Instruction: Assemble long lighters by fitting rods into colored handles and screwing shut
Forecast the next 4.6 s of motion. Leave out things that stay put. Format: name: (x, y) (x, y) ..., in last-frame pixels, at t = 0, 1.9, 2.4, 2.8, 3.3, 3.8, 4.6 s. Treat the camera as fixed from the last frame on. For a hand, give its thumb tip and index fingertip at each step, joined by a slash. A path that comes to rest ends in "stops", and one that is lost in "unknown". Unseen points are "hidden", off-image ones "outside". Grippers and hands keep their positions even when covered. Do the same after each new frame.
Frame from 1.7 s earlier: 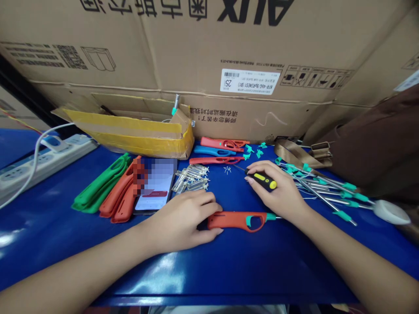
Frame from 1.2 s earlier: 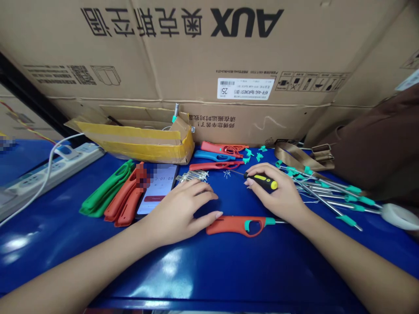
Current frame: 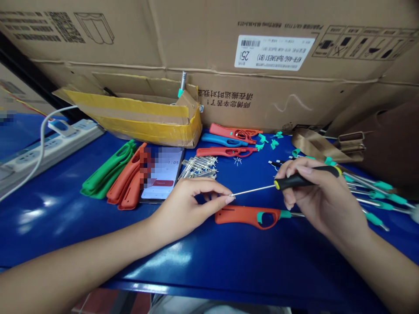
black and yellow screwdriver: (296, 181) (310, 185) (282, 197) (280, 199) (274, 200) (260, 197) (257, 205)
tiny silver screw: (230, 195) (231, 219) (224, 223) stops
left hand: (233, 198)/(235, 200) (234, 230)/(239, 211) (238, 234)/(240, 212) (238, 234)/(240, 212) (238, 233)/(239, 214) stops
right hand: (294, 166)/(290, 177) (310, 158)/(316, 157) (258, 192)/(269, 185) (254, 196)/(264, 187) (250, 201)/(260, 191) (247, 201)/(251, 169) (257, 221)/(252, 167)

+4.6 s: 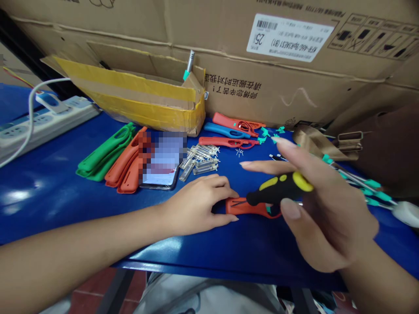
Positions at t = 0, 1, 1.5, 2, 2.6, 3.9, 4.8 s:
black and yellow screwdriver: (270, 188) (267, 193) (266, 195) (273, 198) (281, 201) (276, 189) (271, 187)
assembled red long lighter: (252, 208) (241, 208) (240, 208) (240, 207) (240, 206) (241, 208) (251, 208)

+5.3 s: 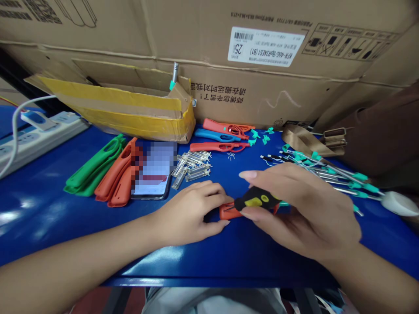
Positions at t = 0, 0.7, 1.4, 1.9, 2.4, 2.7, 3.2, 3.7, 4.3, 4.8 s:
black and yellow screwdriver: (251, 201) (246, 203) (245, 204) (240, 212) (299, 146) (250, 178) (259, 180) stops
assembled red long lighter: (232, 212) (229, 213) (228, 212) (225, 214) (244, 209) (245, 208) (247, 209) (245, 204) (219, 146) (224, 120)
red handle shell half: (226, 127) (226, 127) (226, 127) (226, 127) (226, 127) (226, 127) (231, 119) (224, 122) (259, 85) (314, 106)
red handle shell half: (226, 131) (226, 131) (226, 131) (226, 131) (226, 131) (226, 131) (230, 123) (223, 125) (259, 88) (308, 114)
left hand: (225, 220)/(233, 210) (224, 220)/(234, 207) (226, 219)/(232, 208) (227, 222)/(231, 211) (212, 217)/(225, 199) (225, 224)/(232, 198) (238, 218)/(243, 202) (238, 212)/(240, 199) (214, 154)/(217, 143) (222, 126)/(222, 115)
right hand: (249, 203)/(238, 180) (250, 207)/(238, 189) (251, 214)/(233, 188) (244, 218)/(223, 199) (280, 158)/(276, 132) (255, 183)/(240, 169) (240, 130)/(238, 124) (230, 135)/(230, 129) (251, 111)/(254, 109) (271, 143)/(268, 147)

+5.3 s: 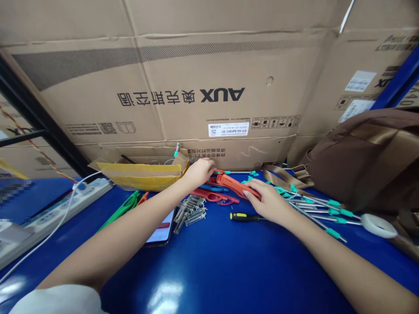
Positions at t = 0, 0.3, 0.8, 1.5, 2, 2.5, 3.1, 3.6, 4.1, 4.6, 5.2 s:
red handle shell half: (236, 184) (231, 199) (226, 219) (224, 227) stops
red handle shell half: (234, 188) (231, 204) (226, 227) (225, 252) (224, 249) stops
metal rod with teal tip and wires: hidden hidden hidden hidden hidden (318, 222) (317, 221) (284, 182) (283, 181) (282, 181) (279, 179)
left hand: (219, 170)/(218, 166) (226, 203)/(221, 200) (213, 236)/(215, 225) (216, 255)/(217, 241) (212, 256)/(212, 249) (213, 257)/(217, 241) (211, 256)/(220, 241) (212, 254)/(219, 238) (212, 252)/(219, 237) (212, 251)/(219, 237) (237, 211)/(241, 204)
right hand: (244, 190)/(241, 194) (241, 201)/(239, 203) (239, 221)/(237, 223) (243, 219)/(236, 218) (285, 196)/(284, 195) (300, 202)/(300, 202) (299, 207)/(297, 206) (281, 185)/(285, 184) (281, 185)/(283, 184) (279, 183)/(281, 184) (276, 182)/(279, 183)

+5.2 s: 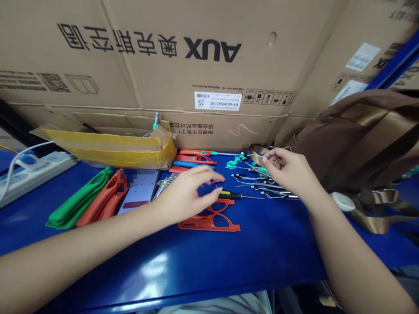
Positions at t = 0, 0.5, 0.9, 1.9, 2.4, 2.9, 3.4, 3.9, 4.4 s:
metal rod with teal tip and wires: (266, 159) (264, 160) (264, 162) (263, 165) (275, 161) (268, 157) (240, 182) (227, 197) (226, 202)
left hand: (220, 189)/(225, 183) (236, 158)/(239, 158) (240, 156)/(241, 158) (241, 155)/(242, 157) (236, 157)/(238, 157) (246, 171)/(249, 163) (207, 231)/(209, 218) (202, 225)/(203, 203) (196, 215)/(203, 208)
right hand: (262, 161)/(265, 163) (260, 163)/(261, 164) (260, 164)/(261, 166) (261, 166)/(261, 168) (266, 161)/(270, 162) (263, 160)/(265, 161) (239, 185)/(237, 188) (225, 200)/(216, 199) (222, 205)/(219, 204)

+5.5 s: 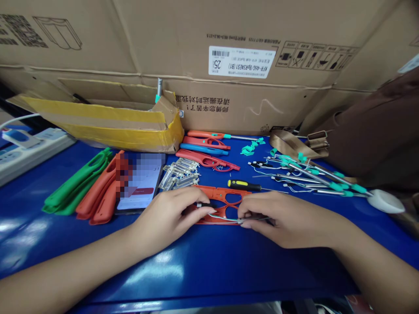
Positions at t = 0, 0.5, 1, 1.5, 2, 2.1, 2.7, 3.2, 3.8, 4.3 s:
red handle shell half: (219, 216) (219, 216) (217, 218) (216, 220) (213, 218) (211, 219) (210, 218) (211, 219) stops
metal rod with teal tip and wires: (252, 220) (252, 215) (256, 217) (257, 216) (247, 215) (247, 216) (248, 216) (245, 217) (231, 222) (233, 223)
left hand: (211, 210)/(210, 210) (210, 217)/(212, 215) (203, 220)/(208, 216) (203, 218)/(208, 217) (204, 215)/(209, 215) (204, 212)/(209, 214) (202, 214)/(210, 215) (206, 212)/(214, 214) (206, 226)/(212, 215) (208, 229)/(217, 213)
right hand: (244, 224)/(243, 227) (245, 216)/(245, 221) (252, 221)/(256, 222) (252, 219)/(258, 221) (244, 211)/(249, 215) (242, 212)/(248, 217) (233, 211)/(228, 208) (230, 208)/(221, 205) (225, 218)/(213, 219) (229, 217)/(216, 218)

